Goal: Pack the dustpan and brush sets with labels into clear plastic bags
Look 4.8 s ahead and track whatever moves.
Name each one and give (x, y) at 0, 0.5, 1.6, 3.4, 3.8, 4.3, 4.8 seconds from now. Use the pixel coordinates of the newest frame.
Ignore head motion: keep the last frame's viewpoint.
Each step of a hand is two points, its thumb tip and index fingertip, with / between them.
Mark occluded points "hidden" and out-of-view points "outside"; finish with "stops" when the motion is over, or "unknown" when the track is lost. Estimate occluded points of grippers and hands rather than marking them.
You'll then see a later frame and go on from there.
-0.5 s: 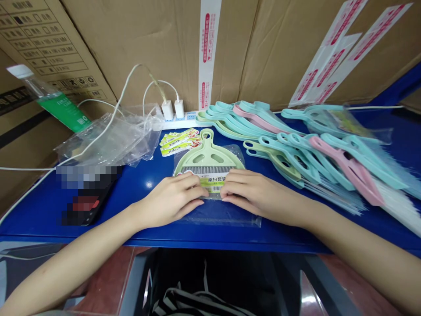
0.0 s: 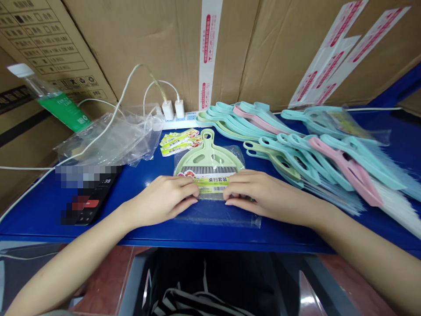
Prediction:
left hand: (197, 197)/(194, 201) (194, 198)/(190, 202) (192, 197)/(202, 196) (195, 191)/(191, 198) (195, 185)/(194, 188) (193, 180)/(191, 187) (190, 179)/(192, 177)
right hand: (225, 197)/(228, 206) (231, 201)/(228, 204) (238, 191)/(222, 192) (243, 224)/(244, 206) (235, 186)/(241, 200) (239, 183)/(246, 192) (242, 178)/(230, 178)

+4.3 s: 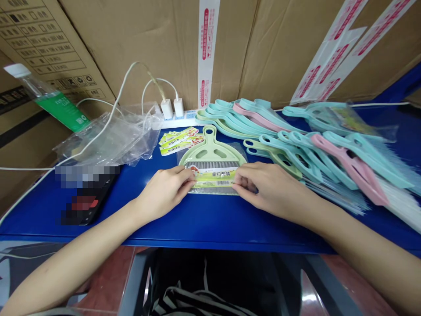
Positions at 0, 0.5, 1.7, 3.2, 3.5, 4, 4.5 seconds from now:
left hand: (192, 180)/(190, 186) (189, 179)/(191, 176) (185, 181)/(185, 173) (184, 184)/(186, 175) stops
right hand: (239, 182)/(246, 191) (241, 177)/(229, 177) (252, 180)/(229, 175) (245, 182)/(257, 191) stops

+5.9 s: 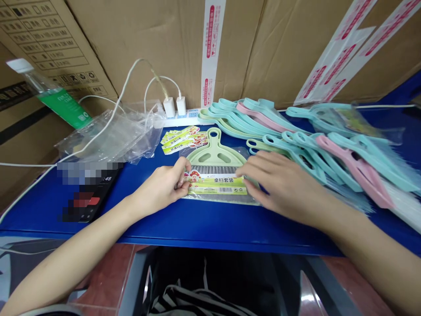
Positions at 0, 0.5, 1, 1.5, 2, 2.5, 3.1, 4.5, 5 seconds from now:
left hand: (186, 183)/(189, 175) (184, 178)/(192, 175) (189, 181)/(207, 181) (180, 176)/(197, 185) (169, 172)/(188, 185) (167, 175)/(179, 186) (184, 178)/(180, 183) (185, 180)/(197, 186) (171, 180)/(186, 187)
right hand: (245, 177)/(238, 183) (229, 190)/(221, 189) (230, 189)/(224, 188) (241, 191)/(241, 196) (250, 187)/(250, 197) (248, 184)/(262, 194) (247, 181)/(260, 191) (239, 190)/(239, 195) (247, 186)/(253, 196)

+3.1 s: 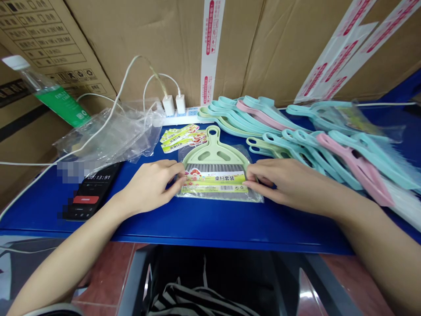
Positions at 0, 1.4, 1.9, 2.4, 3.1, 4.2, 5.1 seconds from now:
left hand: (183, 177)/(180, 182) (184, 179)/(197, 185) (171, 178)/(186, 186) (172, 177)/(181, 186) (176, 178)/(181, 185) (176, 177)/(181, 185) (190, 188)/(208, 185)
right hand: (247, 179)/(260, 189) (239, 188)/(239, 194) (247, 184)/(253, 194) (243, 179)/(263, 191) (247, 177)/(260, 186) (249, 178)/(255, 182) (226, 191)/(211, 184)

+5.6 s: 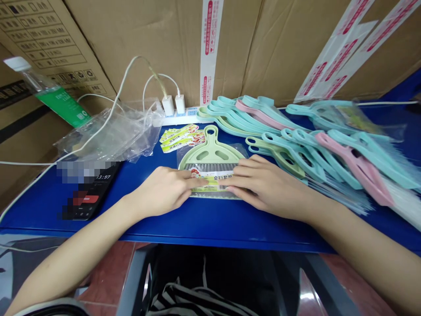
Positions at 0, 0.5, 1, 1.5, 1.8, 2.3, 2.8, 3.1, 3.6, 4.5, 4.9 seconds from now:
green dustpan and brush set with label in clear bag: (212, 167) (212, 167) (213, 167) (213, 167) (212, 166) (213, 164) (216, 159) (216, 156) (216, 155) (212, 173) (212, 173)
left hand: (185, 185)/(203, 183) (177, 179)/(193, 184) (172, 178)/(182, 186) (180, 169)/(173, 172) (178, 173)/(175, 174) (176, 173)/(174, 173) (188, 174)/(181, 170) (190, 175)/(182, 164) (196, 172)/(179, 166) (185, 180)/(186, 169) (202, 197)/(211, 191)
right hand: (225, 185)/(218, 186) (238, 185)/(235, 192) (240, 180)/(258, 193) (244, 161)/(250, 168) (241, 168)/(239, 158) (238, 167)/(232, 140) (240, 168)/(239, 129) (233, 172)/(239, 124) (221, 171)/(239, 126) (246, 162)/(235, 145) (227, 199)/(213, 194)

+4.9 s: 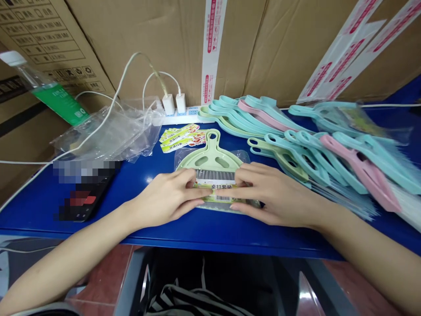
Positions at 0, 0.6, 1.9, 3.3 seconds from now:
green dustpan and brush set with label in clear bag: (213, 175) (213, 175) (214, 175) (221, 159)
left hand: (202, 199)/(212, 193) (193, 193)/(200, 196) (177, 183)/(174, 183) (186, 173)/(179, 179)
right hand: (228, 202)/(214, 197) (230, 197)/(229, 203) (239, 178)/(254, 174) (241, 161)/(232, 145)

